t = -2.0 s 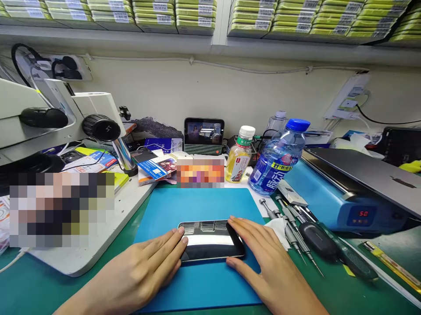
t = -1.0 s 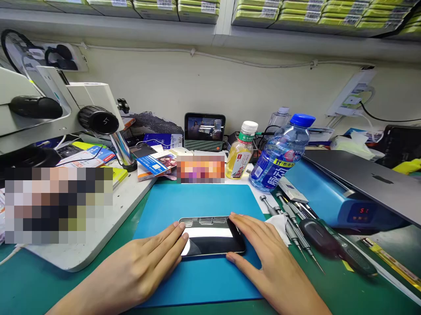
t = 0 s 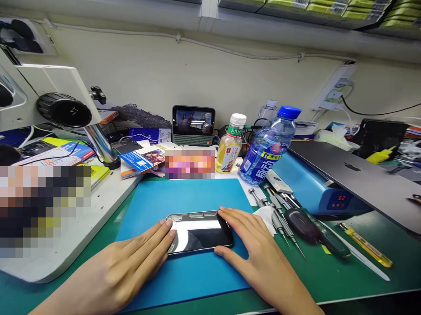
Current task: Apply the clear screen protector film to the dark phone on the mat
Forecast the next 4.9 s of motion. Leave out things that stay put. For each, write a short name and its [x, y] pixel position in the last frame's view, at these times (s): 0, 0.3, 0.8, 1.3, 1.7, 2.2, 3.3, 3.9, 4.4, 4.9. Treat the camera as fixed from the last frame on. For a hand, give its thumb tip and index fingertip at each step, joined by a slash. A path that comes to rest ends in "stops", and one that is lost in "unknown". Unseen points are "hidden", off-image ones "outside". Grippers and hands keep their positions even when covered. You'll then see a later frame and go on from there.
clear screen protector: [197, 231] [198, 231] [198, 230] [198, 230] [197, 230] [197, 229] [195, 227] [193, 206] [199, 216] [203, 208]
left hand: [155, 261]/[176, 240] [157, 260]/[176, 238] [157, 260]/[174, 238] [158, 258]/[174, 236] [160, 255]/[175, 235] [160, 251]/[176, 234] [159, 241]/[174, 226] [173, 224]/[174, 180] [174, 244]/[182, 199] [178, 242]/[185, 181]
right hand: [219, 242]/[217, 212] [218, 242]/[217, 212] [218, 242]/[216, 213] [218, 243]/[217, 213] [218, 242]/[217, 212] [216, 244]/[217, 207] [213, 235]/[212, 206] [211, 216]/[211, 191] [213, 228]/[215, 199] [218, 217]/[218, 193]

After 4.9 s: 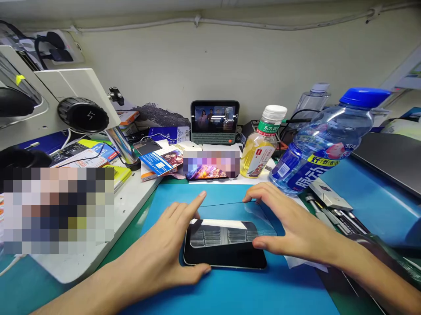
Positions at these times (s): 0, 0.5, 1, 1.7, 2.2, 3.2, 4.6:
clear screen protector: [227, 225] [225, 232] [220, 233] stops
left hand: [198, 260]/[206, 192] [200, 270]/[208, 195] [195, 261]/[206, 195] [193, 255]/[208, 199] [191, 255]/[205, 201] [178, 252]/[198, 208] [188, 229]/[191, 221]
right hand: [246, 239]/[245, 206] [241, 246]/[238, 210] [241, 252]/[238, 212] [240, 261]/[235, 217] stops

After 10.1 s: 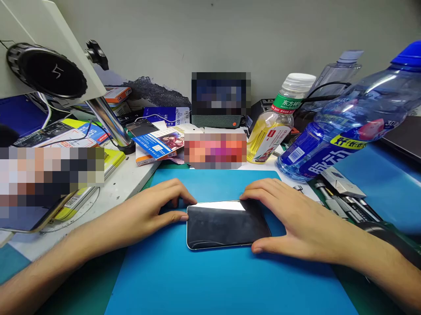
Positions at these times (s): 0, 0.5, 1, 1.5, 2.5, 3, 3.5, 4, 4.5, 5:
left hand: [189, 212]/[194, 206] [189, 212]/[193, 206] [189, 212]/[194, 206] [189, 212]/[194, 206] [191, 212]/[194, 205] [188, 209]/[192, 206] [171, 194]/[187, 203] [166, 208]/[187, 219] [170, 209]/[187, 221] [171, 208]/[191, 221]

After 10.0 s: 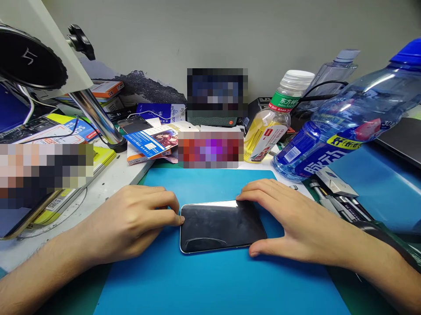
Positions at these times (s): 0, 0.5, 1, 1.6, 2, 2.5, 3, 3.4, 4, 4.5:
left hand: [164, 211]/[183, 224] [165, 212]/[183, 225] [164, 212]/[182, 225] [163, 209]/[181, 224] [190, 251]/[183, 228] [187, 238]/[199, 205] [188, 237]/[206, 204] [186, 235]/[205, 205] [193, 244]/[206, 200] [197, 243]/[200, 201]
right hand: [245, 255]/[236, 202] [246, 257]/[237, 202] [245, 256]/[236, 202] [245, 254]/[238, 202] [244, 251]/[238, 203] [245, 246]/[240, 201] [244, 238]/[241, 198] stops

